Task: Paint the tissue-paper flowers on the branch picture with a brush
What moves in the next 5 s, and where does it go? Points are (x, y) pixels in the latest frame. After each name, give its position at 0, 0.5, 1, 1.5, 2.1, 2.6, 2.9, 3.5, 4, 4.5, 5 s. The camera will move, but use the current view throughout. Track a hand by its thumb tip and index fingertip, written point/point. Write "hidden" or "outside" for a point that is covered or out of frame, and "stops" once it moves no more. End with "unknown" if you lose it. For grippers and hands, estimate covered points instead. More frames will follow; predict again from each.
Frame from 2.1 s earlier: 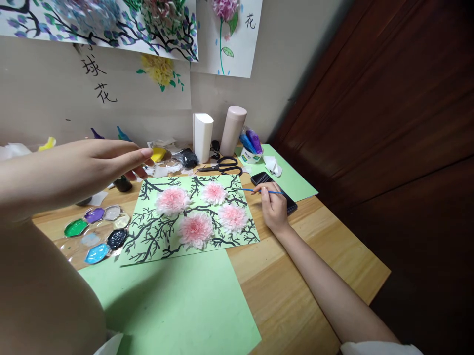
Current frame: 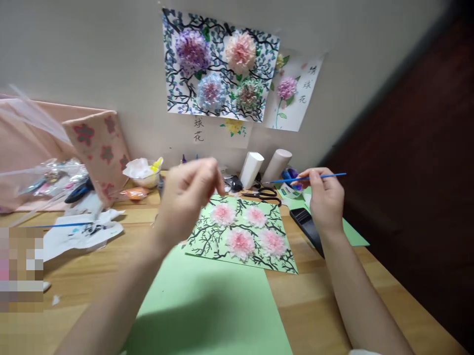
thin blue paintbrush: (307, 178) (291, 187) (280, 191) (262, 201) (278, 184) (261, 192) (260, 194) (261, 193) (260, 193) (268, 191) (287, 192)
left hand: (221, 170)/(226, 203) (279, 274)/(269, 282) (281, 279)/(269, 287) (282, 280)/(268, 287) (281, 280)/(267, 286) (281, 281)/(268, 287) (281, 281)/(268, 286) (281, 281)/(268, 287) (280, 282)/(268, 287) (281, 282)/(268, 288) (280, 278)/(268, 285)
right hand: (310, 171)/(299, 178) (291, 176)/(288, 187) (281, 180)/(279, 189) (261, 192)/(261, 204) (279, 181)/(271, 183) (265, 190)/(257, 194) (264, 192)/(256, 195) (264, 191)/(256, 197) (264, 192)/(256, 195) (271, 187)/(262, 193) (291, 186)/(285, 192)

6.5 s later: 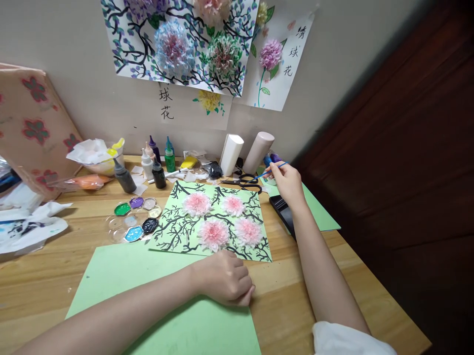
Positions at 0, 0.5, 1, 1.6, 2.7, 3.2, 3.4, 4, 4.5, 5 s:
thin blue paintbrush: (270, 171) (264, 177) (251, 183) (264, 181) (266, 180) (268, 178) (268, 178) (272, 174) (271, 176) (267, 168)
right hand: (269, 163)/(266, 171) (266, 159)/(260, 176) (249, 171)/(246, 186) (265, 166)/(260, 180) (267, 167)/(261, 179) (268, 165)/(262, 179) (269, 164)/(263, 178) (275, 161)/(267, 175) (270, 164)/(265, 177) (271, 157)/(260, 169)

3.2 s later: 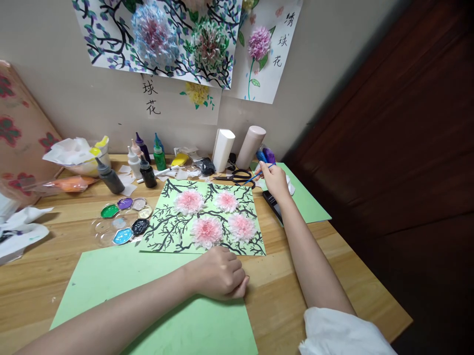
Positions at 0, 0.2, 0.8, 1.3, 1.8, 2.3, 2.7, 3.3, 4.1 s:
thin blue paintbrush: (260, 173) (260, 173) (264, 169) (262, 171) (258, 163) (153, 229) (208, 187) (265, 195) (264, 197)
left hand: (247, 277)/(232, 282) (247, 278)/(233, 282) (246, 278)/(232, 282) (246, 279)/(233, 283) (247, 283)/(232, 284) (249, 292)/(237, 284) (247, 288)/(233, 285) (247, 280)/(235, 285) (248, 278)/(234, 284)
right hand: (260, 159)/(254, 174) (261, 159)/(255, 173) (267, 156)/(259, 170) (261, 159)/(257, 172) (261, 151)/(251, 164) (154, 230)/(144, 234) (213, 187)/(200, 189) (268, 194)/(260, 194) (268, 196)/(260, 197)

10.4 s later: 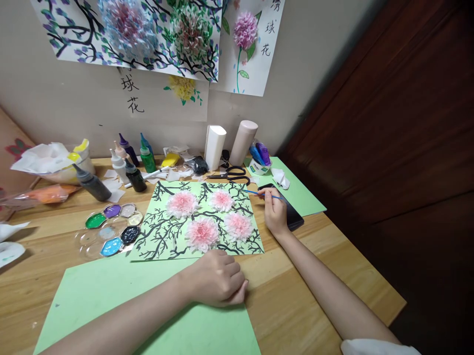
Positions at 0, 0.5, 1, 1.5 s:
right hand: (268, 193)/(258, 194) (262, 196)/(256, 194) stops

